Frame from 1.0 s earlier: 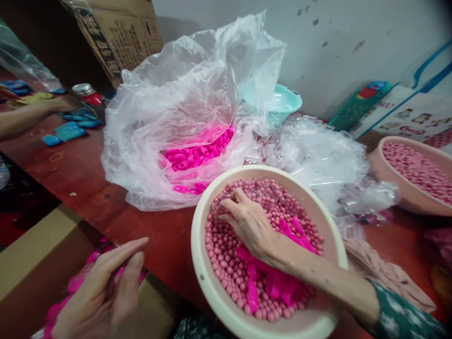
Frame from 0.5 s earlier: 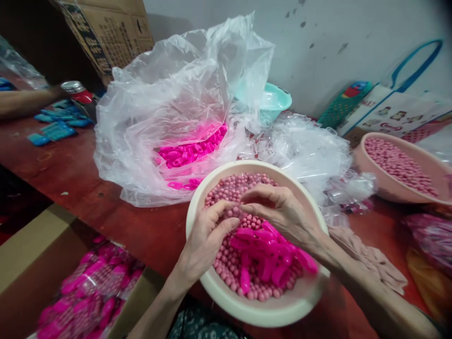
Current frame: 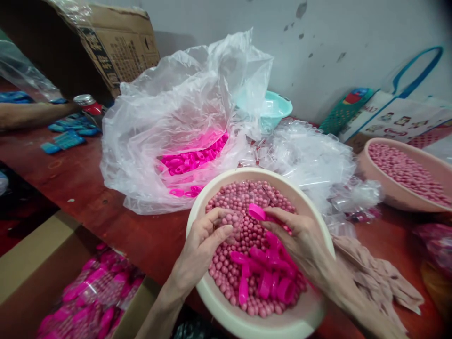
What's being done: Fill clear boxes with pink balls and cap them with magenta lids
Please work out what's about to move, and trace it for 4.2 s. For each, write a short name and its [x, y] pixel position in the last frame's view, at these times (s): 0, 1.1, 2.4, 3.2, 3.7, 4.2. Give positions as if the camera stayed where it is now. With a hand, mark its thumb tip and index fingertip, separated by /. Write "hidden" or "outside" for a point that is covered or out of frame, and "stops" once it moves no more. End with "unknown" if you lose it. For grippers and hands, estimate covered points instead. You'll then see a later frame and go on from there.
clear box of pink balls: [232, 226] [231, 235] [220, 235] [223, 231] hidden hidden
magenta lid: [257, 213] [242, 225] [227, 221] [226, 209] hidden hidden
left hand: [234, 225]/[236, 215] [240, 231]/[244, 213] [227, 226]/[232, 206] [224, 216]/[224, 198] unknown
right hand: [263, 223]/[258, 223] [237, 260]/[243, 234] [219, 241]/[227, 227] unknown

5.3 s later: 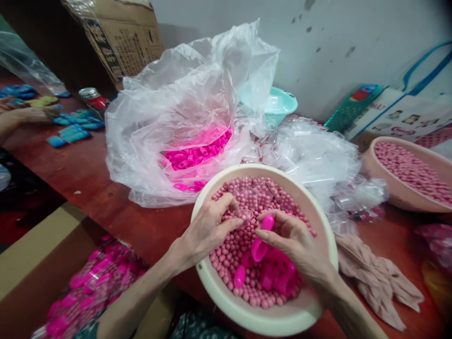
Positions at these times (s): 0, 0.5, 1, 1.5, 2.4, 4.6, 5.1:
clear box of pink balls: [239, 217] [244, 240] [237, 235] [234, 234] [231, 231] hidden hidden
magenta lid: [261, 240] [253, 224] [245, 224] [242, 222] [238, 215] hidden hidden
clear box of pink balls: hidden hidden hidden hidden hidden [238, 200] [237, 217]
left hand: [240, 219]/[241, 218] [246, 231]/[246, 228] [248, 242]/[251, 216] [243, 233]/[248, 214] [237, 223]/[238, 199] unknown
right hand: [261, 231]/[264, 230] [264, 219]/[267, 217] [265, 232]/[249, 228] [238, 243]/[244, 215] [245, 229]/[245, 208] [249, 204]/[248, 211] [263, 249]/[261, 244]

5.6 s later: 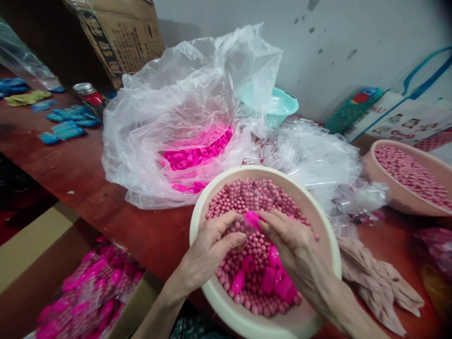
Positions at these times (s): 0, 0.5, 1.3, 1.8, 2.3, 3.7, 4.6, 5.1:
magenta lid: [252, 220] [250, 220] [243, 220] [247, 218] [250, 224] [246, 217] [247, 217] [251, 226]
left hand: [247, 233]/[252, 229] [248, 233]/[248, 237] [240, 226]/[244, 212] [244, 228]/[248, 228] [247, 235]/[252, 236] [244, 225]/[249, 222] [241, 222]/[247, 226] [244, 230]/[246, 234]
right hand: [271, 225]/[254, 217] [269, 239]/[249, 221] [230, 246]/[243, 232] [260, 233]/[242, 215] [274, 241]/[247, 215] [245, 236]/[241, 211] unknown

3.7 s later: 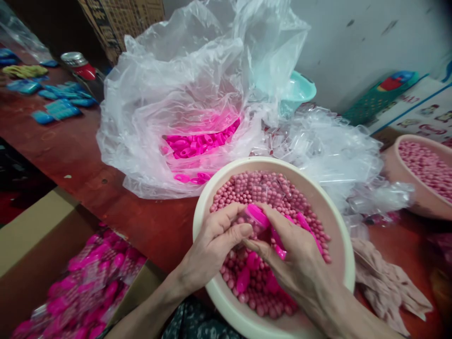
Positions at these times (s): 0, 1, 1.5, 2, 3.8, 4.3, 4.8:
clear box of pink balls: [246, 227] [245, 232] [247, 233] [242, 234] [231, 236] hidden hidden
magenta lid: [258, 216] [258, 216] [261, 225] [254, 221] [236, 208] hidden hidden
left hand: [254, 225]/[260, 221] [252, 221]/[257, 226] [254, 229]/[255, 233] [253, 227]/[252, 233] [232, 216]/[231, 199] unknown

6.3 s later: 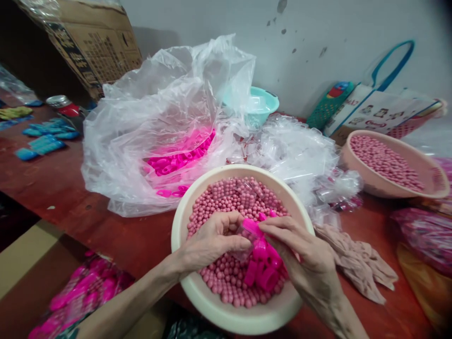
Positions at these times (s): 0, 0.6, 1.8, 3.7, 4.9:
clear box of pink balls: hidden hidden hidden [246, 201] [227, 236]
left hand: [254, 247]/[256, 239] [247, 237]/[253, 222] [241, 232]/[247, 213] [148, 243]/[147, 229] [232, 240]/[236, 242]
right hand: [275, 239]/[258, 228] [237, 263]/[248, 221] [246, 238]/[242, 213] [252, 202]/[254, 207] [245, 236]/[237, 224]

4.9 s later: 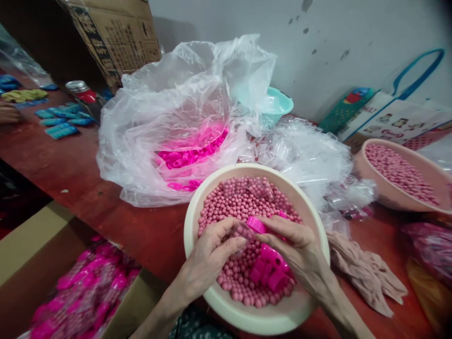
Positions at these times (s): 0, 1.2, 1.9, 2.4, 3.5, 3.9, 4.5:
clear box of pink balls: [242, 234] [234, 241] [236, 234] [228, 236] hidden hidden hidden
magenta lid: [256, 225] [241, 232] [247, 225] [234, 224] hidden hidden hidden
clear box of pink balls: hidden hidden hidden hidden [265, 189] [277, 188] [248, 239]
left hand: [247, 238]/[250, 240] [243, 239]/[246, 225] [242, 233]/[243, 211] [234, 231]/[237, 206] unknown
right hand: [261, 235]/[253, 222] [244, 252]/[241, 239] [245, 244]/[239, 216] [224, 245]/[231, 229] [266, 192]/[266, 188] [278, 186]/[273, 181] [254, 237]/[249, 215]

